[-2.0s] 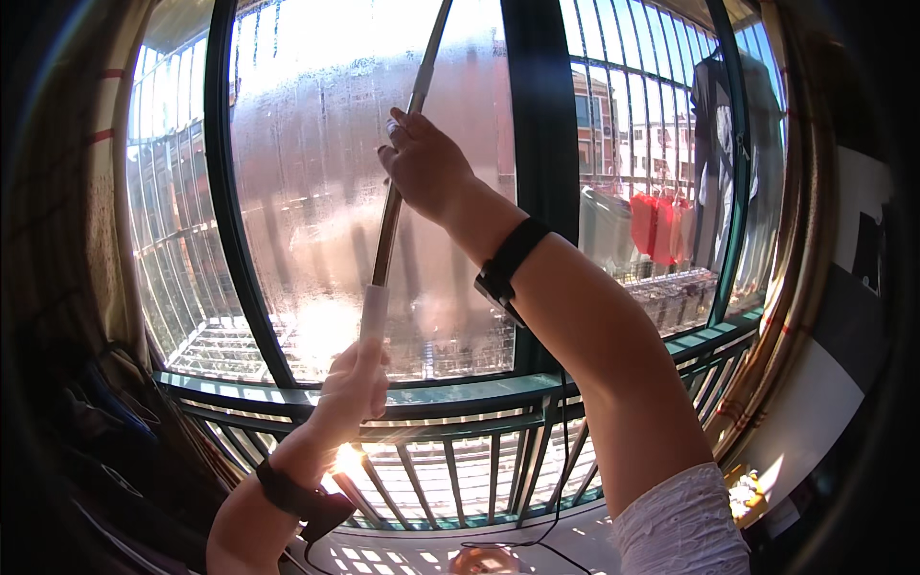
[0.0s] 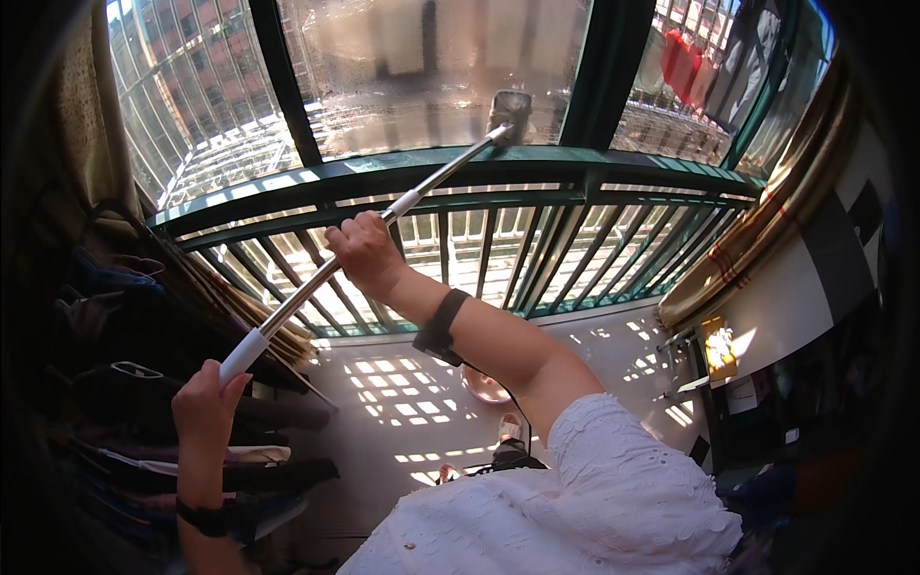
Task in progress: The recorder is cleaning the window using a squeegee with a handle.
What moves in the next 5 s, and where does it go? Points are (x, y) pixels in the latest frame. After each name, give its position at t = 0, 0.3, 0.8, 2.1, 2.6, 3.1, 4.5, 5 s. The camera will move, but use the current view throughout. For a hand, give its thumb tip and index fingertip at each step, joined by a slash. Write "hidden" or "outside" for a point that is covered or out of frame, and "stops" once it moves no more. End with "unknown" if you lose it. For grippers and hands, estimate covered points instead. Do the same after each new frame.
long-handled window squeegee: (377, 224) (268, 269) (278, 259) (450, 443) (495, 414) (496, 412) (449, 238) outside
left hand: (243, 378)/(218, 381) (199, 463)/(183, 467) (269, 475)/(269, 485) (374, 565)/outside (484, 446)/(484, 457) (487, 455)/(482, 459) (422, 537)/(427, 526) (323, 237)/(352, 249)
right hand: (334, 247)/(335, 243) (239, 310)/(234, 307) (260, 315)/(255, 313) (431, 479)/(430, 476) (615, 444)/(618, 435) (639, 471)/(642, 465) (564, 468)/(564, 454) (571, 360)/(566, 346)

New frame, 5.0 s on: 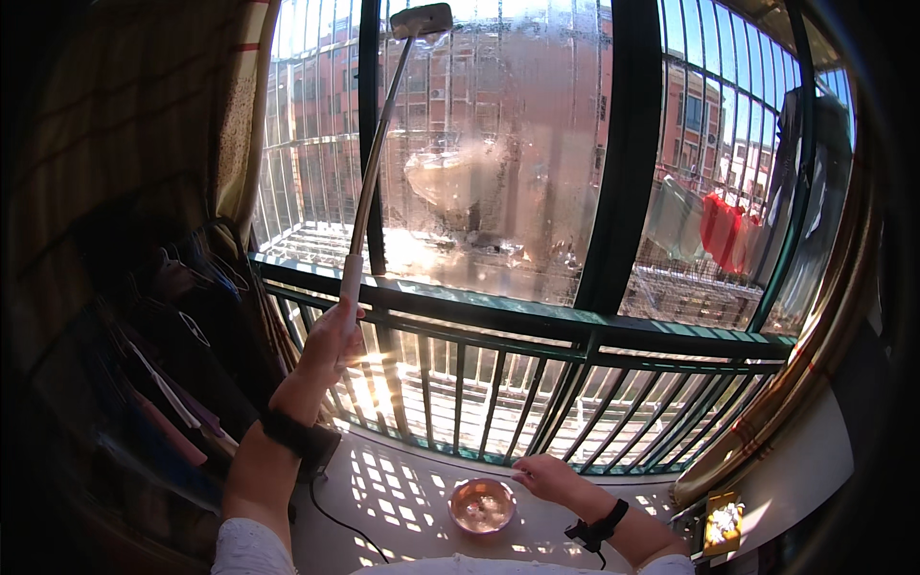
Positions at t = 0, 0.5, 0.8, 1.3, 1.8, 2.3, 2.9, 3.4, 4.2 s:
long-handled window squeegee: (372, 165) (375, 350) (381, 302) (428, 140) (444, 319) (505, 182) (475, 364) (421, 336) (347, 340)
left hand: (336, 301)/(353, 318) (348, 491)/(356, 503) (342, 463)/(347, 474) (399, 271)/(411, 293) (389, 470)/(391, 481) (458, 330)/(461, 352) (384, 485)/(381, 498) (309, 435)/(299, 438) (232, 432)/(219, 429)
right hand: (509, 480)/(511, 469) (363, 394)/(342, 382) (364, 359)/(366, 359) (418, 156)/(425, 141) (416, 374)/(418, 372) (484, 218)/(492, 206) (440, 404)/(441, 406) (372, 372)/(378, 367) (297, 371)/(305, 365)

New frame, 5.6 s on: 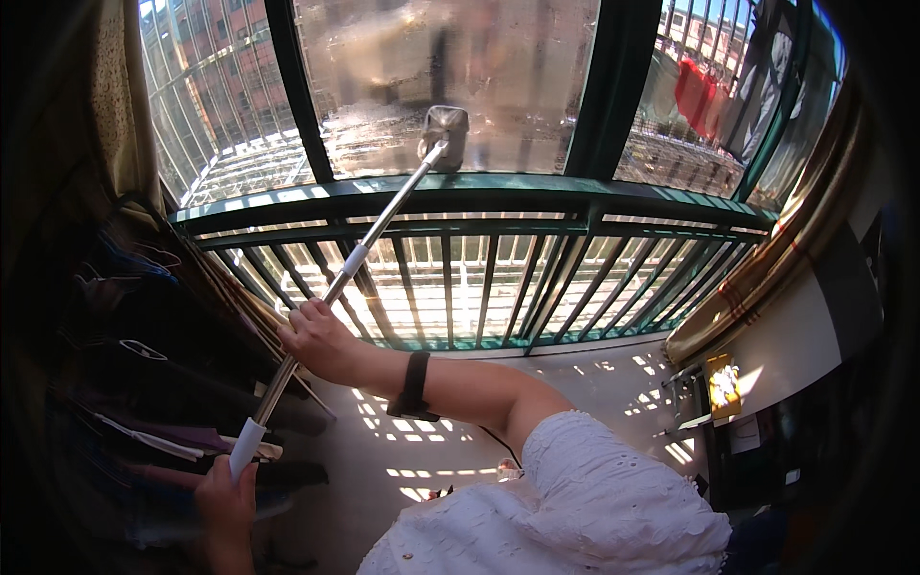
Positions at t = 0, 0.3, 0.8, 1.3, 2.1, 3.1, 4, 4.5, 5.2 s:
long-handled window squeegee: (338, 285) (449, 259) (442, 186) (461, 228) (506, 301) (673, 225) (751, 88) (759, 26) (659, 219)
left hand: (253, 467)/(235, 468) (328, 417)/(306, 418) (330, 403)/(316, 413) (401, 446)/(398, 459) (479, 490)/(483, 504) (640, 407)/(637, 419) (737, 223)/(728, 241) (758, 117)/(741, 138) (660, 394)/(652, 410)
right hand: (290, 343)/(294, 336) (397, 300)/(400, 294) (386, 242)/(391, 239) (422, 312)/(417, 306) (482, 368)/(463, 355) (655, 291)/(656, 292) (722, 132)/(740, 114) (725, 56)/(732, 36) (675, 320)/(678, 319)

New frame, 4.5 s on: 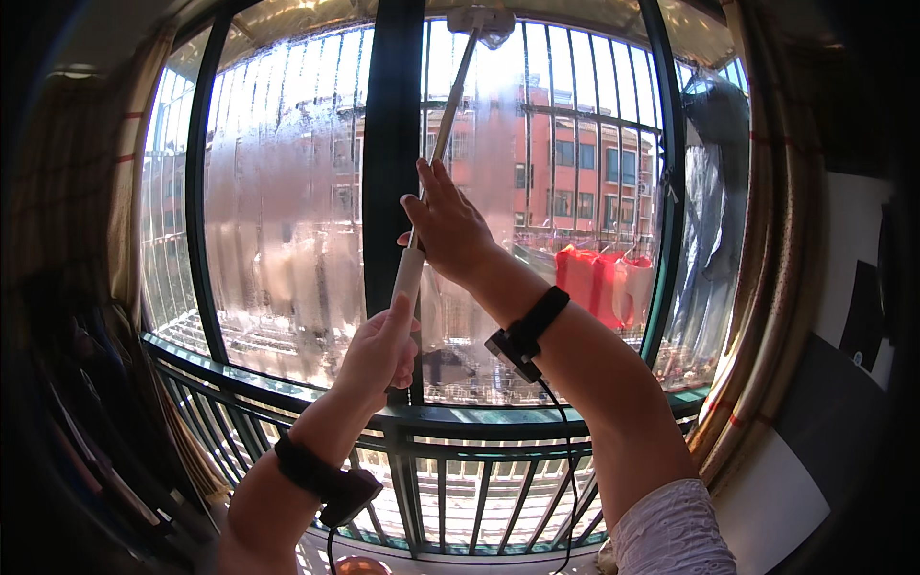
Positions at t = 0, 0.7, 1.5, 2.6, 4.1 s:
long-handled window squeegee: (433, 172) (396, 438) outside outside (446, 54)
left hand: (400, 306)/(410, 340) outside unknown
right hand: (403, 243)/(409, 212) (373, 535)/(374, 535) outside outside (588, 469)/(588, 462)

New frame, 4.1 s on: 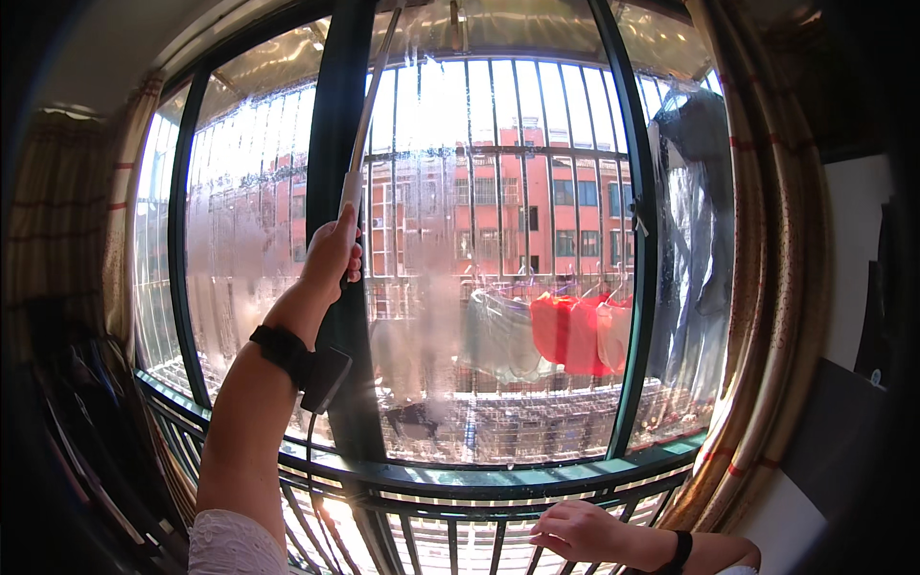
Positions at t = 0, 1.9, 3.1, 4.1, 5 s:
long-handled window squeegee: (367, 115) (481, 254) (565, 174) (550, 213) (489, 376)
left hand: (353, 207)/(357, 237) (475, 385)/(488, 403) (556, 260)/(557, 290) (551, 260)/(549, 294) (382, 507)/(378, 514)
right hand: (536, 542)/(537, 534) (473, 369)/(458, 346) (556, 208)/(549, 194) (554, 176)/(540, 155) (478, 375)/(485, 360)

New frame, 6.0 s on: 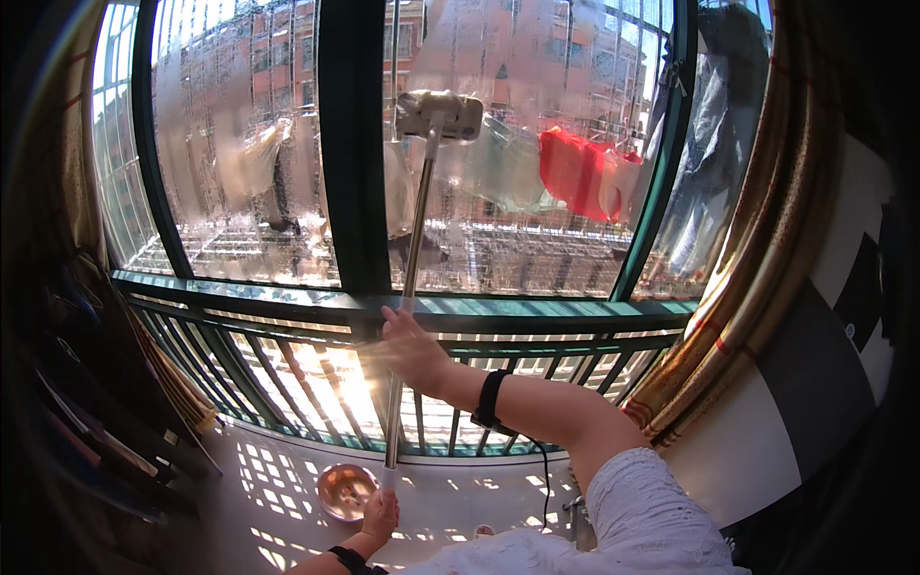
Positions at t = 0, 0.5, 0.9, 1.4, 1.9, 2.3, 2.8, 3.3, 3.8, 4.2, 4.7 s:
long-handled window squeegee: (407, 305) (395, 163) (414, 182) (543, 199) (507, 252) (410, 240) (390, 276) (454, 276) (264, 295) (439, 298) (311, 311)
left hand: (390, 489)/(395, 504) (391, 331)/(400, 360) (382, 385)/(390, 410) (459, 375)/(454, 389) (371, 389)/(360, 395) (245, 378)/(229, 387) (268, 439)/(258, 448) (285, 349)/(260, 343) (98, 437)/(95, 439) (267, 348)/(241, 339) (107, 381)/(100, 372)
right hand: (391, 352)/(389, 351) (392, 122)/(388, 106) (407, 207)/(400, 188) (527, 221)/(535, 203) (486, 269)/(492, 257) (371, 254)/(389, 237) (363, 305)/(365, 296) (440, 265)/(460, 261) (218, 325)/(221, 313) (437, 297)/(443, 290) (284, 317)/(286, 309)

